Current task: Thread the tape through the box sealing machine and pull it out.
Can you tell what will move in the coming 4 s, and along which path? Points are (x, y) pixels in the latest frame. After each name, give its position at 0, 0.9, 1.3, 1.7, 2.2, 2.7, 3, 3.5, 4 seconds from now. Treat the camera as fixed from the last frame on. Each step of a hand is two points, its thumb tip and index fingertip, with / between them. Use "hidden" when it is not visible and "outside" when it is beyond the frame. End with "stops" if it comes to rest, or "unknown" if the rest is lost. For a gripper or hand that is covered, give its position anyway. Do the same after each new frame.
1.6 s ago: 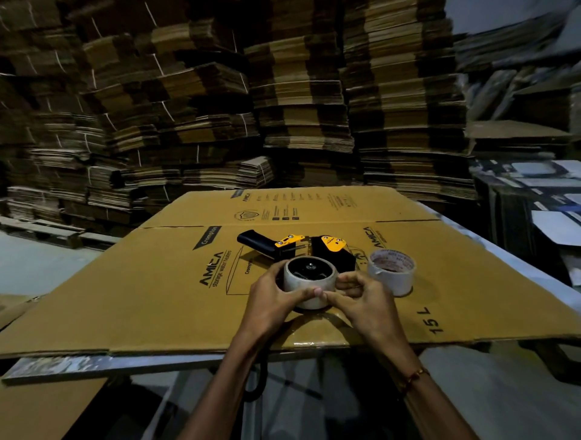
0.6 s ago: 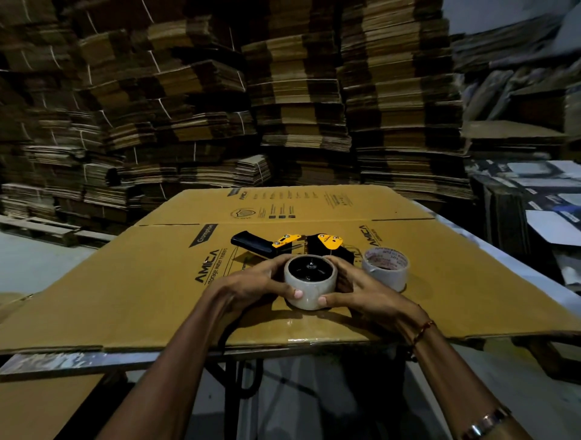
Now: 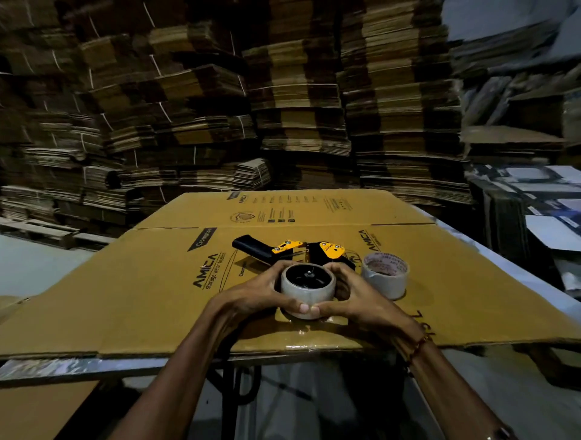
left hand: (305, 311)/(305, 266) (297, 297)/(294, 258) (301, 305)/(306, 264) (311, 305)/(300, 261) (306, 291)/(281, 267) (284, 278)/(283, 269) (296, 286)/(286, 269) (278, 276)/(288, 274) (288, 287)/(296, 259)
right hand: (310, 313)/(316, 272) (313, 311)/(321, 280) (315, 312)/(325, 279) (315, 310)/(332, 288) (310, 313)/(319, 271) (311, 318)/(313, 265) (319, 300)/(322, 265) (313, 307)/(312, 264) (303, 305)/(320, 261)

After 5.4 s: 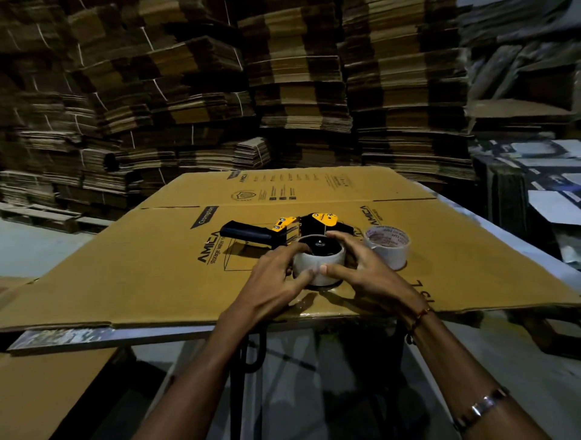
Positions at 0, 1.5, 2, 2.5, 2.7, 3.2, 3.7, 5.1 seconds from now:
black and yellow tape dispenser: (296, 230) (296, 231) (295, 230) (295, 230) (294, 230) (294, 231) (297, 229) (306, 267)
roll of clear packing tape: (320, 257) (321, 258) (320, 258) (319, 257) (320, 257) (319, 258) (319, 258) (323, 242)
left hand: (313, 268)/(312, 249) (307, 269)/(309, 244) (314, 270)/(305, 270) (303, 269)/(301, 269) (307, 268)/(302, 273) (290, 274)/(292, 273) (286, 256)/(288, 253) (324, 279)/(301, 295)
right hand: (320, 269)/(322, 233) (326, 267)/(321, 235) (323, 267)/(324, 236) (322, 269)/(323, 236) (314, 273)/(321, 235) (324, 275)/(319, 236) (321, 273)/(322, 233) (317, 251)/(326, 225)

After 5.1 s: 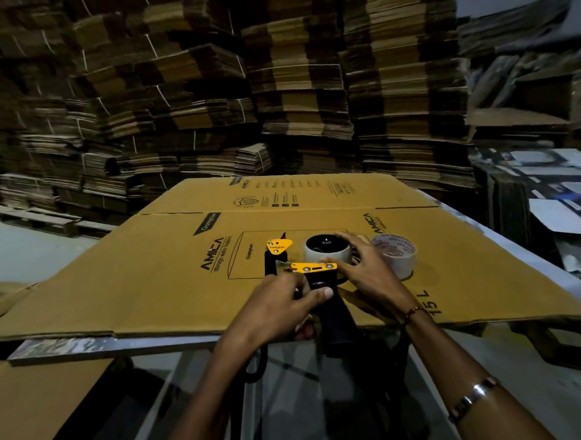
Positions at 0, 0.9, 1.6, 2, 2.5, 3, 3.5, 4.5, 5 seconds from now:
black and yellow tape dispenser: (311, 276) (317, 282) (300, 286) (314, 284) (313, 281) (313, 283) (309, 282) (314, 282) (315, 285)
roll of clear packing tape: (328, 250) (324, 250) (320, 244) (314, 246) (312, 244) stops
left hand: (331, 289)/(307, 305) (309, 242)/(317, 240) (307, 242)/(314, 240) (301, 238)/(305, 236) (299, 240)/(300, 236) (298, 243)/(294, 237) (294, 239)/(292, 235) (295, 236)/(293, 239) (289, 229)/(292, 228)
right hand: (322, 260)/(331, 234) (338, 226)/(327, 218) (286, 278)/(302, 275) (309, 275)/(314, 256) (308, 259)/(324, 254) (310, 261)/(324, 248) (313, 261)/(319, 263) (308, 275)/(317, 284) (310, 277)/(321, 286)

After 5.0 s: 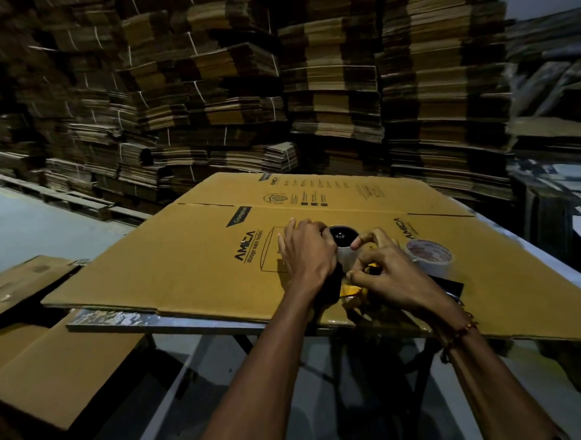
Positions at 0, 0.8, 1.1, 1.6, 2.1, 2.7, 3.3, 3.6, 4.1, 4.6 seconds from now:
black and yellow tape dispenser: (349, 284) (344, 276) (345, 273) (345, 272) (351, 275) (353, 276) (356, 278) (359, 271) stops
left hand: (325, 226)/(326, 227) (354, 293)/(345, 285) (345, 289)/(344, 285) (341, 279)/(342, 281) (341, 280)/(342, 282) (335, 283)/(338, 281) (349, 276)/(339, 272) (343, 275)/(340, 277) (342, 277)/(341, 282) (339, 289)/(340, 296)
right hand: (345, 276)/(356, 285) (346, 273)/(359, 282) (347, 272)/(362, 282) (342, 261)/(357, 273) (348, 266)/(337, 255) (344, 266)/(337, 265) (343, 263)/(338, 263) (373, 258)/(356, 230) (391, 282)/(387, 248) (394, 274)/(386, 242)

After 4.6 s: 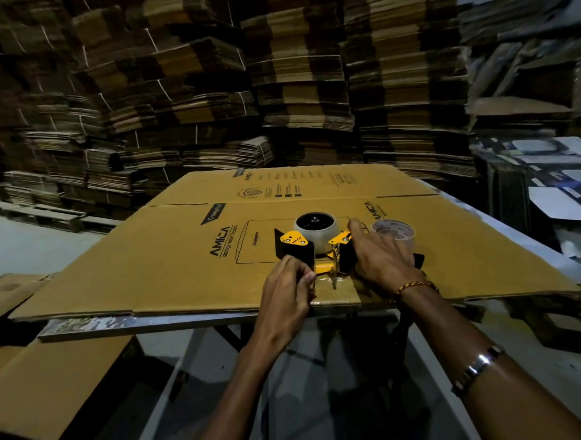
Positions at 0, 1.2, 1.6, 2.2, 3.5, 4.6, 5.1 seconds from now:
black and yellow tape dispenser: (329, 254) (327, 255) (327, 255) (328, 252) (326, 250) (322, 236) (293, 209)
roll of clear packing tape: (316, 230) (314, 230) (315, 229) (315, 229) (314, 227) (315, 215) (292, 193)
left hand: (310, 272)/(311, 278) (289, 285)/(288, 293) (270, 261)/(269, 267) (276, 250)/(276, 254) (278, 244)/(278, 248) (284, 227)/(281, 229) (265, 194)/(261, 197)
right hand: (362, 253)/(353, 225) (357, 256)/(352, 224) (355, 258)/(350, 224) (359, 254)/(351, 228) (345, 265)/(338, 216) (330, 252)/(336, 222) (301, 221)/(310, 202)

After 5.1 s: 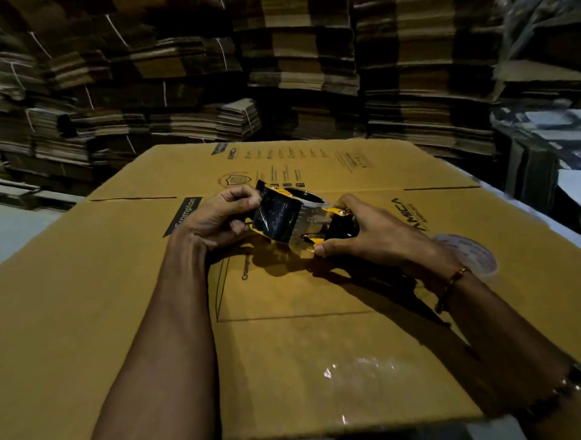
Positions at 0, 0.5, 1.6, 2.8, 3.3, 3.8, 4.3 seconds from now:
black and yellow tape dispenser: (304, 224) (277, 186) (379, 116) (367, 123) (362, 133) (399, 124) (426, 154)
roll of clear packing tape: (302, 199) hidden hidden hidden hidden (421, 73) (450, 102)
left hand: (261, 202)/(254, 202) (252, 160)/(246, 164) (330, 79)/(336, 73) (336, 70)/(333, 64) (345, 81)/(346, 69) (362, 73)/(362, 93) (370, 99)/(370, 108)
right hand: (317, 244)/(328, 209) (286, 202)/(295, 192) (395, 144)/(395, 144) (371, 143)/(362, 190) (362, 179)/(332, 230) (394, 156)/(445, 204) (426, 207)/(477, 267)

